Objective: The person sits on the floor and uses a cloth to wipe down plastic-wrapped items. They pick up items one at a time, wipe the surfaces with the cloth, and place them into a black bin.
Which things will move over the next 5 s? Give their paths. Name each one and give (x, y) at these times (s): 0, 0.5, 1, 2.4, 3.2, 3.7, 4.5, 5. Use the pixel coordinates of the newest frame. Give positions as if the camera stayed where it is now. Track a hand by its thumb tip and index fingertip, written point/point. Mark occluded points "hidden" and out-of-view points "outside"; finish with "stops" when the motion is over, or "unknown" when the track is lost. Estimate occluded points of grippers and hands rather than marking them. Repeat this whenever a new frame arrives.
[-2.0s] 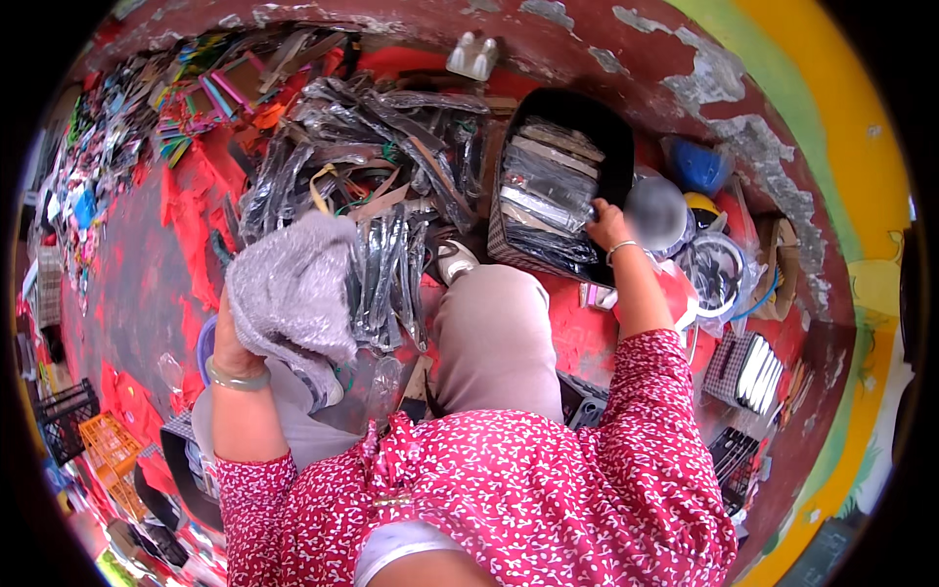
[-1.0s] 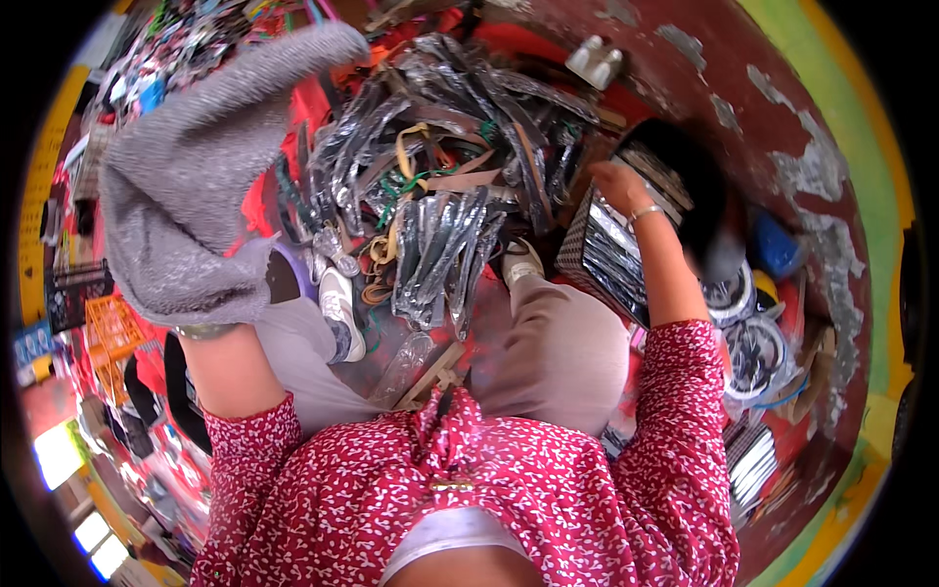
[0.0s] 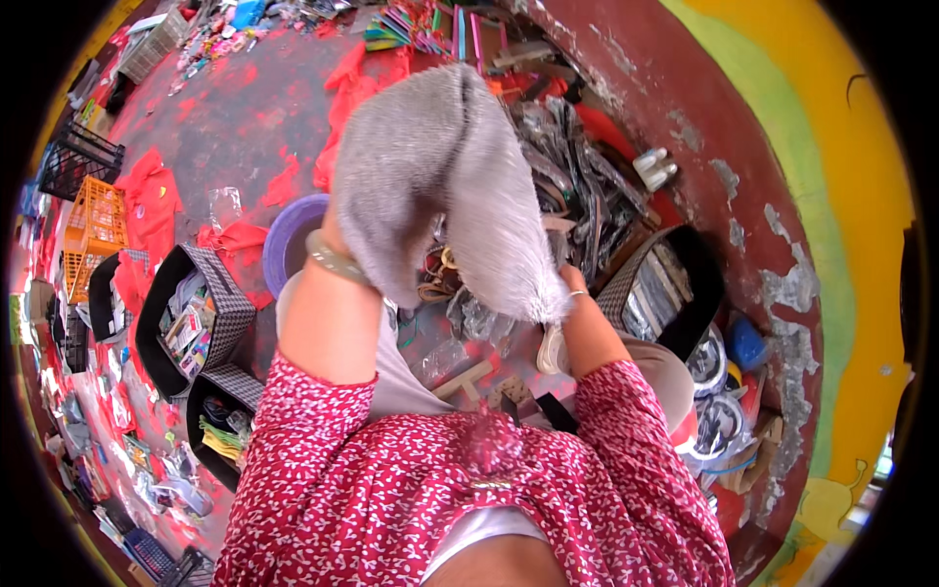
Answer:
gray cloth: (440, 183) (473, 172) (513, 154) (363, 101) (366, 101) (399, 142) (447, 108) (374, 102)
plastic-wrapped black belt: hidden (650, 145) (545, 119) (462, 187) (519, 115) (479, 134) (518, 104) (488, 110)
left hand: (474, 147)/(480, 105) (537, 169)/(535, 154) (521, 122)/(552, 134) (348, 58)/(378, 71) (266, 77)/(357, 46) (350, 71)/(421, 57) (436, 136)/(453, 77) (332, 71)/(394, 40)
right hand: (556, 270)/(549, 272) (663, 200)/(638, 183) (568, 163)/(543, 173) (504, 242)/(498, 247) (566, 221)/(576, 166) (549, 219)/(549, 161) (563, 204)/(571, 154) (562, 210)/(569, 158)

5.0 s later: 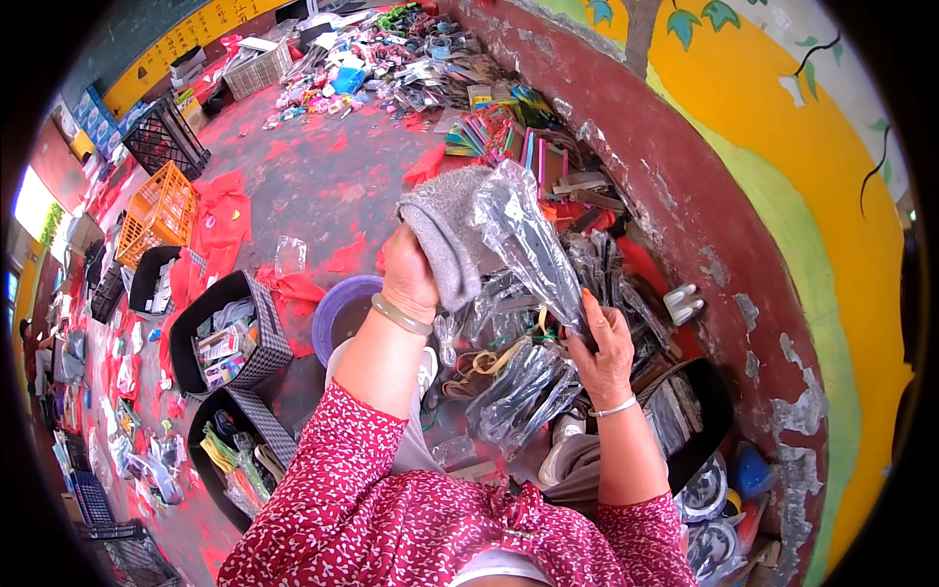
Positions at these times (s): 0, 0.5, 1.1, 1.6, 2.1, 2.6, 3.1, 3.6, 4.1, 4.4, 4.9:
gray cloth: (448, 227) (460, 235) (467, 249) (488, 228) (467, 228) (475, 229) (468, 237) (483, 252) (506, 251) (523, 267) (505, 273)
plastic-wrapped black belt: (531, 247) (525, 263) (528, 265) (537, 285) (534, 283) (536, 266) (529, 278) (580, 240) (613, 251) (593, 252) (598, 264)
left hand: (422, 196)/(470, 180) (475, 218)/(484, 205) (457, 202)/(494, 211) (514, 253)/(515, 223) (483, 226)/(492, 223) (477, 221)/(493, 209) (458, 205)/(477, 202) (489, 263)/(507, 235) (480, 219)/(528, 210) (523, 239)/(537, 237) (475, 222)/(494, 222)
right hand: (576, 336)/(587, 294) (565, 343)/(573, 299) (562, 346)/(570, 298) (594, 334)/(579, 297) (595, 336)/(583, 297) (594, 336)/(585, 296) (578, 343)/(581, 302) (569, 337)/(585, 295) (583, 322)/(583, 279) (582, 312)/(573, 282) (581, 330)/(571, 299)

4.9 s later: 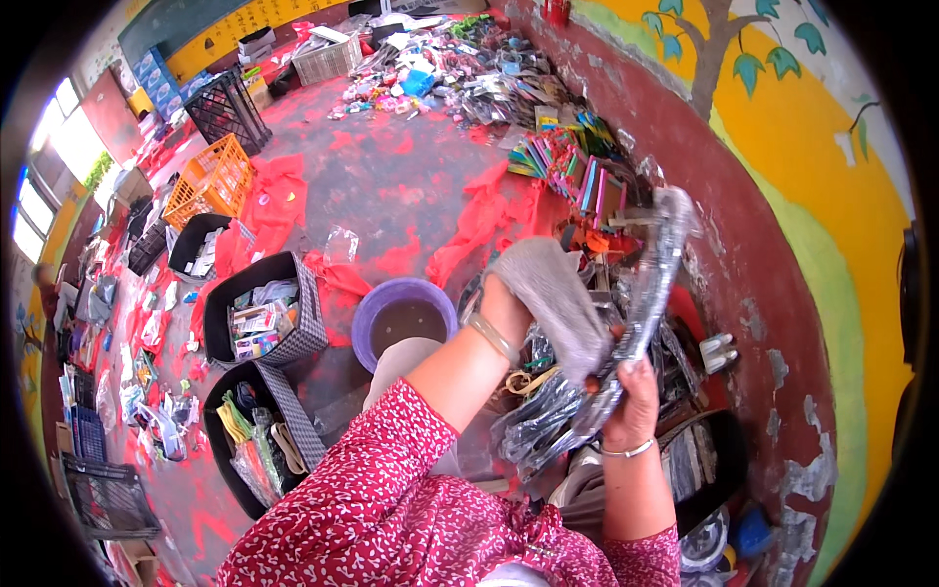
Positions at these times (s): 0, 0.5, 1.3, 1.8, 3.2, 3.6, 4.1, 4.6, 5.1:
gray cloth: (555, 298) (515, 256) (530, 237) (514, 236) (565, 298) (616, 316) (568, 312) (564, 307) (594, 341)
plastic-wrapped black belt: (646, 301) (591, 261) (558, 275) (552, 274) (614, 279) (662, 293) (651, 274) (594, 279) (643, 309)
left hand: (532, 244)/(549, 246) (489, 212)/(531, 194) (518, 216)/(557, 209) (501, 209)/(546, 214) (605, 297)/(602, 306) (603, 319)/(627, 307) (564, 257)/(594, 262) (572, 275)/(598, 275) (623, 327)/(633, 317)
right hand: (622, 363)/(614, 332) (574, 367)/(592, 322) (568, 368)/(588, 319) (589, 372)/(577, 325) (587, 356)/(611, 320) (651, 336)/(655, 306) (625, 350)/(639, 321) (567, 358)/(578, 334) (679, 305)/(657, 288)

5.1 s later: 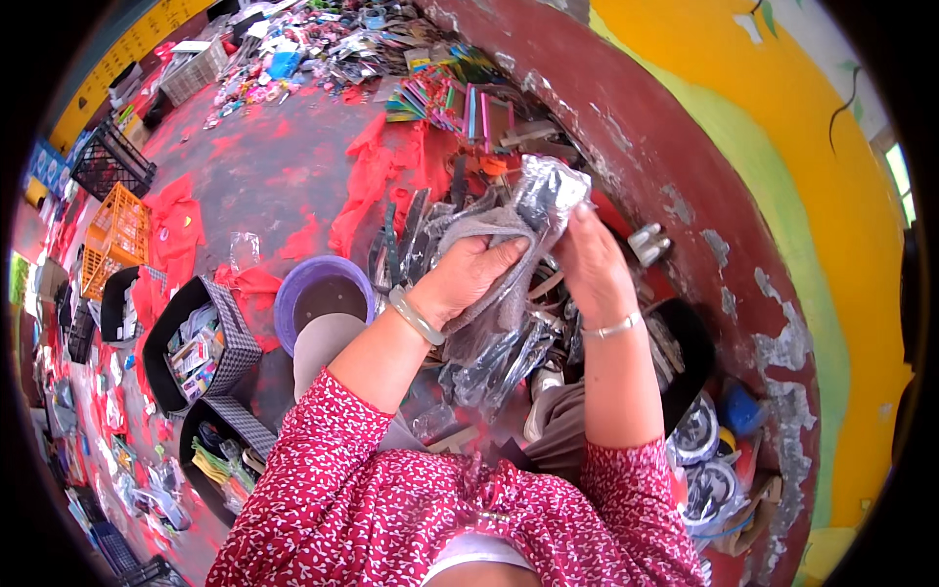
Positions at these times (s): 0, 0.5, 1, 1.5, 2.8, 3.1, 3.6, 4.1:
gray cloth: (496, 264) (512, 318) (520, 322) (508, 300) (474, 251) (460, 232) (443, 205) (438, 209)
plastic-wrapped black belt: (540, 217) (572, 253) (601, 276) (578, 247) (463, 182) (439, 170) (433, 166) (416, 178)
left hand: (522, 241)/(533, 229) (554, 299)/(567, 289) (541, 341)/(554, 319) (536, 280)/(550, 278) (456, 204)/(483, 212) (440, 197)/(465, 195) (430, 199)/(455, 179) (424, 191)/(457, 192)
right hand: (579, 203)/(551, 191) (599, 200)/(583, 206) (664, 204)/(647, 208) (634, 203)/(591, 194) (550, 221)/(538, 213) (503, 248)/(506, 233) (502, 258)/(516, 213) (492, 242)/(480, 253)

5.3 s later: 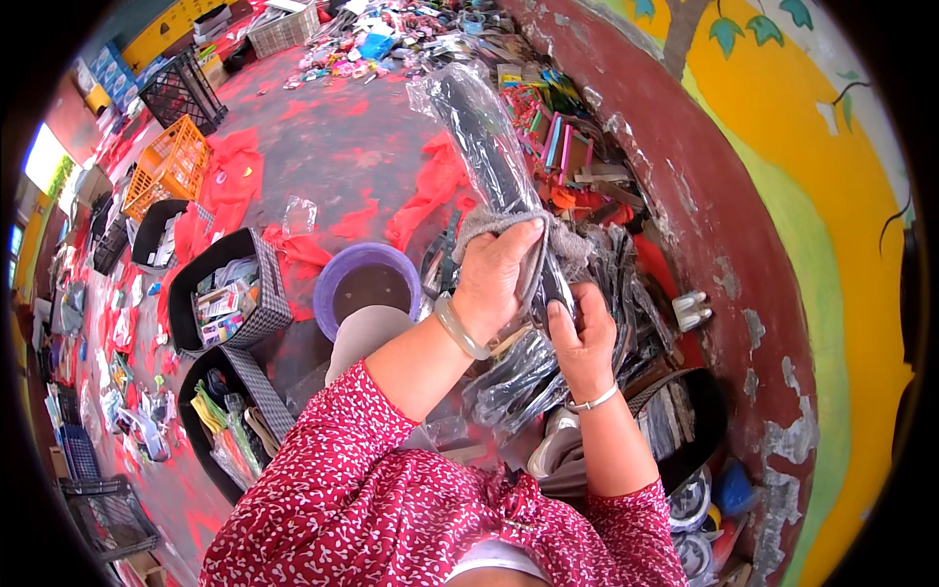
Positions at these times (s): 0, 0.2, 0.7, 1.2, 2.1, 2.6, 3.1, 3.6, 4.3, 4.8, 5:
gray cloth: (521, 238) (497, 208) (435, 180) (467, 182) (509, 209) (408, 165) (432, 200) (435, 207) (487, 201) (527, 247) (571, 306)
plastic-wrapped black belt: (499, 183) (486, 201) (470, 226) (495, 231) (517, 198) (496, 237) (494, 235) (503, 250) (532, 210) (565, 194) (644, 273)
left hand: (535, 223)/(545, 221) (491, 178)/(512, 185) (402, 142)/(433, 142) (469, 156)/(486, 165) (521, 191)/(547, 204) (431, 143)/(435, 139) (401, 137)/(447, 138) (420, 151)/(435, 152) (533, 197)/(546, 203) (580, 261)/(589, 253) (604, 338)/(617, 329)
right hand: (551, 305)/(565, 297) (542, 317)/(553, 307) (529, 329)/(541, 317) (536, 321)/(545, 313) (549, 310)/(551, 310) (536, 332)/(539, 328) (541, 330)/(536, 325) (558, 329)/(568, 315) (549, 312)/(550, 318) (625, 269)/(626, 262) (662, 266)/(626, 247)

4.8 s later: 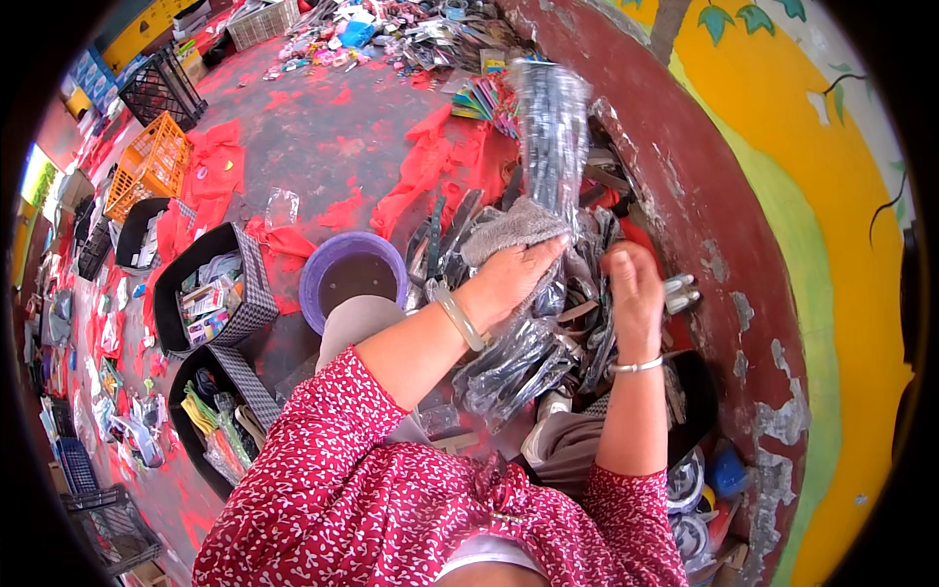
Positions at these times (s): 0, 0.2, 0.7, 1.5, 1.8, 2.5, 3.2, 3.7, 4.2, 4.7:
gray cloth: (514, 230) (561, 290) (574, 328) (543, 343) (540, 337) (565, 319) (525, 288) (558, 292) (549, 279) (551, 293)
plastic-wrapped black belt: (552, 176) (633, 254) (666, 288) (659, 252) (653, 257) (639, 283) (636, 283) (646, 280) (639, 263) (607, 274)
left hand: (568, 243)/(577, 236) (595, 321)/(607, 312) (604, 353)/(611, 342) (566, 268)/(582, 285) (560, 268)/(581, 288) (573, 313)/(596, 306) (514, 249)/(537, 225) (579, 278)/(612, 272) (584, 302)/(597, 256) (582, 268)/(611, 267)
right hand: (614, 251)/(615, 244) (652, 248)/(614, 228) (700, 256)/(678, 261) (656, 268)/(644, 236) (666, 255)/(665, 248) (663, 255)/(657, 255) (660, 253)/(647, 247) (678, 255)/(670, 255) (640, 248)/(626, 247) (635, 250)/(620, 257)

